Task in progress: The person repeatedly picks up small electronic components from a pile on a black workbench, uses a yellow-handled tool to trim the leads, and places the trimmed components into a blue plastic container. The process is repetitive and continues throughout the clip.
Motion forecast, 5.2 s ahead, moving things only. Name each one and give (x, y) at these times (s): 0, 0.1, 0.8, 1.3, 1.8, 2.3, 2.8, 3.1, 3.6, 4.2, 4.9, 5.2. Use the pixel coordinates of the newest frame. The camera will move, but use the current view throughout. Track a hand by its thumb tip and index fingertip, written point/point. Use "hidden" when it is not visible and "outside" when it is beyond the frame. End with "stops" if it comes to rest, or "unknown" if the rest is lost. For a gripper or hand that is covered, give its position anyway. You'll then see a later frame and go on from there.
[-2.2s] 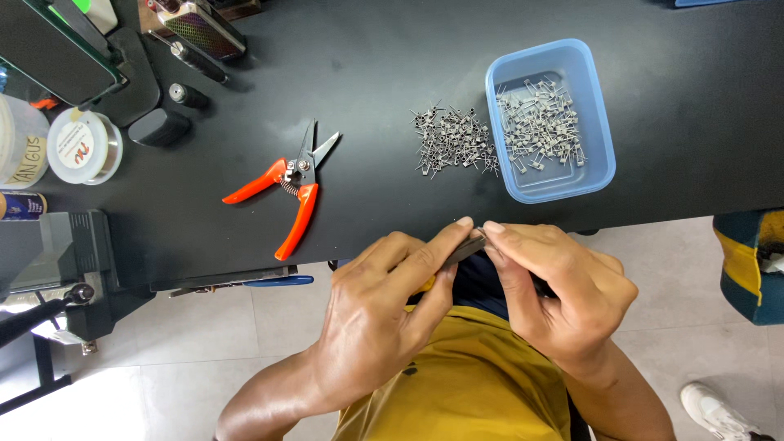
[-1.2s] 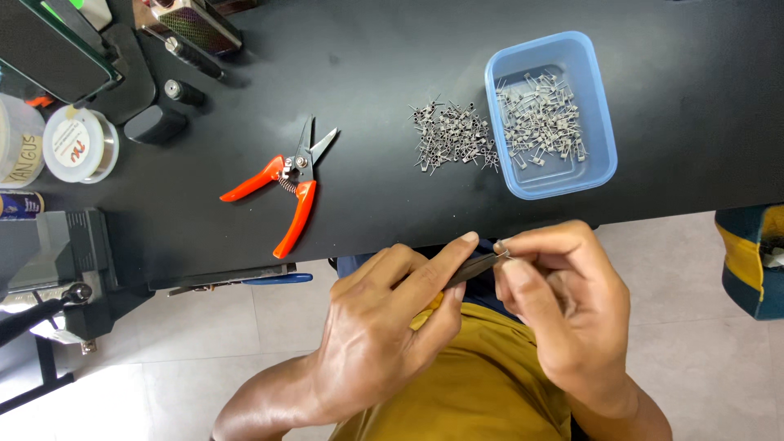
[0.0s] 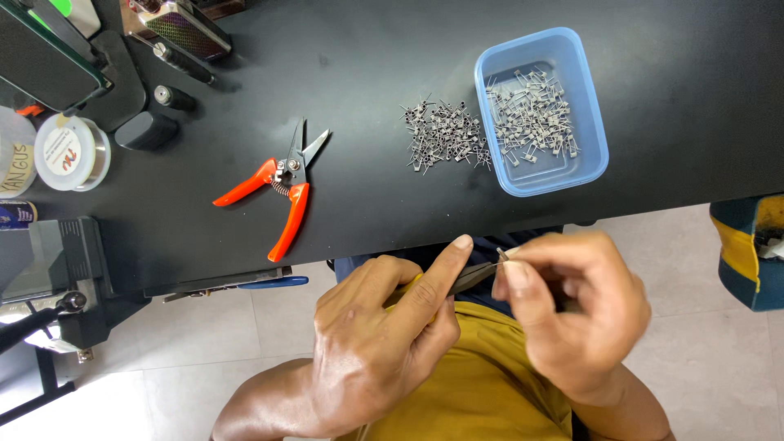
yellow-handled pliers: (448, 290) (450, 290) (408, 181) (406, 178) (372, 219) (375, 235) (386, 266) (403, 261) (440, 292) (434, 294) (457, 299) (458, 300)
black-handled thin metal rod: (545, 292) (547, 301) (542, 215) (478, 223) (473, 232) (446, 248) (483, 276) (517, 278) (543, 295) (522, 304) (522, 288) (527, 288)
small bunch of wire coils: hidden hidden hidden (431, 153) (399, 211) stops
small metal coil with wire leads: hidden hidden hidden hidden hidden hidden (432, 259) (470, 240) (491, 254) (492, 263) (511, 267) (518, 265)
left hand: (427, 275)/(462, 246) (429, 280)/(461, 244) (425, 178)/(407, 172) (402, 189)/(412, 143) (369, 223)/(382, 201) (393, 224)/(373, 220) (418, 259)/(419, 249) (422, 265)/(429, 223) (443, 289)/(459, 246) (446, 291)/(460, 250) (448, 285)/(475, 251) (441, 287)/(472, 254)
right hand: (515, 258)/(517, 257) (511, 269)/(527, 258) (539, 218)/(549, 163) (476, 223)/(458, 197) (477, 235)/(457, 211) (447, 251)/(423, 234) (444, 268)/(448, 256) (480, 245)/(480, 236) (504, 263)/(517, 250) (509, 271)/(501, 266) (528, 281)/(519, 268) (537, 280)/(530, 268)

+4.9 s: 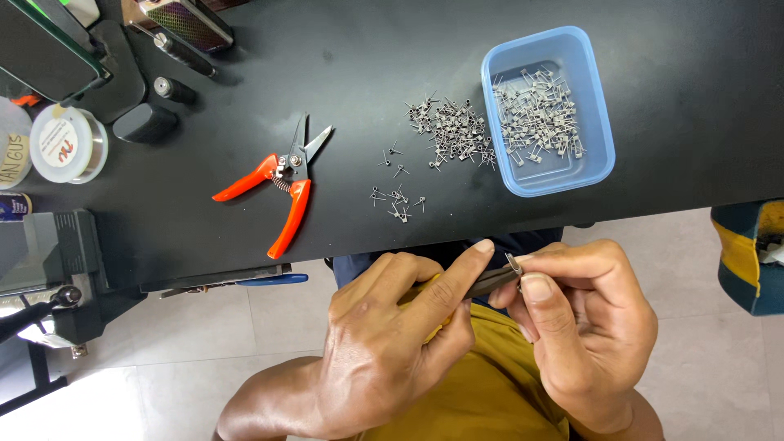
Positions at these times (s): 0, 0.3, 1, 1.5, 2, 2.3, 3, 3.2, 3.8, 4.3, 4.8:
yellow-handled pliers: (461, 298) (462, 298) (460, 306) (465, 306) (467, 303) (475, 305) (466, 308) (468, 306) (469, 307) (465, 305) (385, 255)
black-handled thin metal rod: (527, 287) (532, 287) (553, 319) (569, 313) (562, 300) (561, 303) (563, 327) (566, 321) (581, 323) (569, 312) (595, 269)
small metal coil with wire leads: (516, 266) (523, 264) (531, 281) (531, 268) (532, 264) (531, 274) (539, 285) (546, 280) (537, 273) (549, 284) (555, 218)
left hand: (452, 283)/(480, 249) (445, 286)/(477, 251) (450, 297)/(481, 267) (468, 305)/(477, 259) (462, 292)/(478, 254) (461, 292)/(492, 254) (445, 294)/(487, 267) (446, 291)/(488, 262) (452, 296)/(484, 258) (440, 295)/(489, 264) (395, 236)/(408, 205)
right hand: (533, 280)/(523, 267) (542, 280)/(535, 267) (548, 285)/(529, 286) (535, 277)/(551, 270) (541, 271)/(554, 265) (541, 284)/(546, 279) (549, 281)/(541, 300) (557, 273)/(546, 290) (547, 281)/(570, 276) (558, 307)/(569, 287) (573, 237)/(568, 219)

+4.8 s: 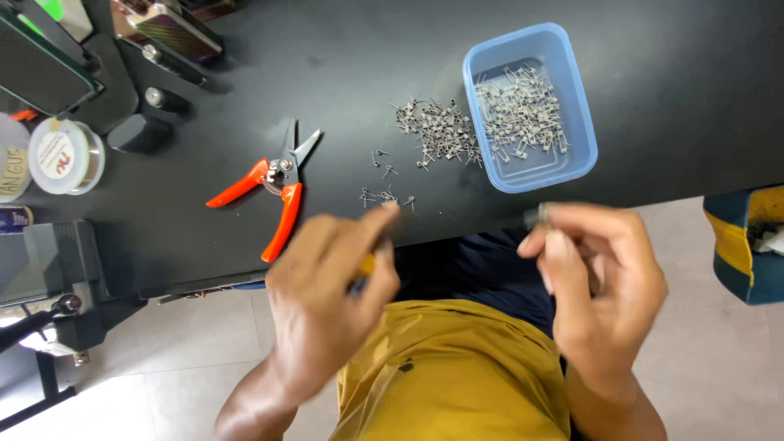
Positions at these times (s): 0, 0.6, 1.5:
yellow-handled pliers: (371, 257) (401, 232) (428, 273)
black-handled thin metal rod: (578, 265) (497, 257) (550, 277)
small metal coil with wire leads: hidden (447, 233) (499, 222)
left hand: (381, 238)/(392, 207) (434, 230)/(434, 230) (431, 268)/(447, 225)
right hand: (555, 234)/(551, 217) (456, 243)/(453, 241) (504, 243)/(514, 224)

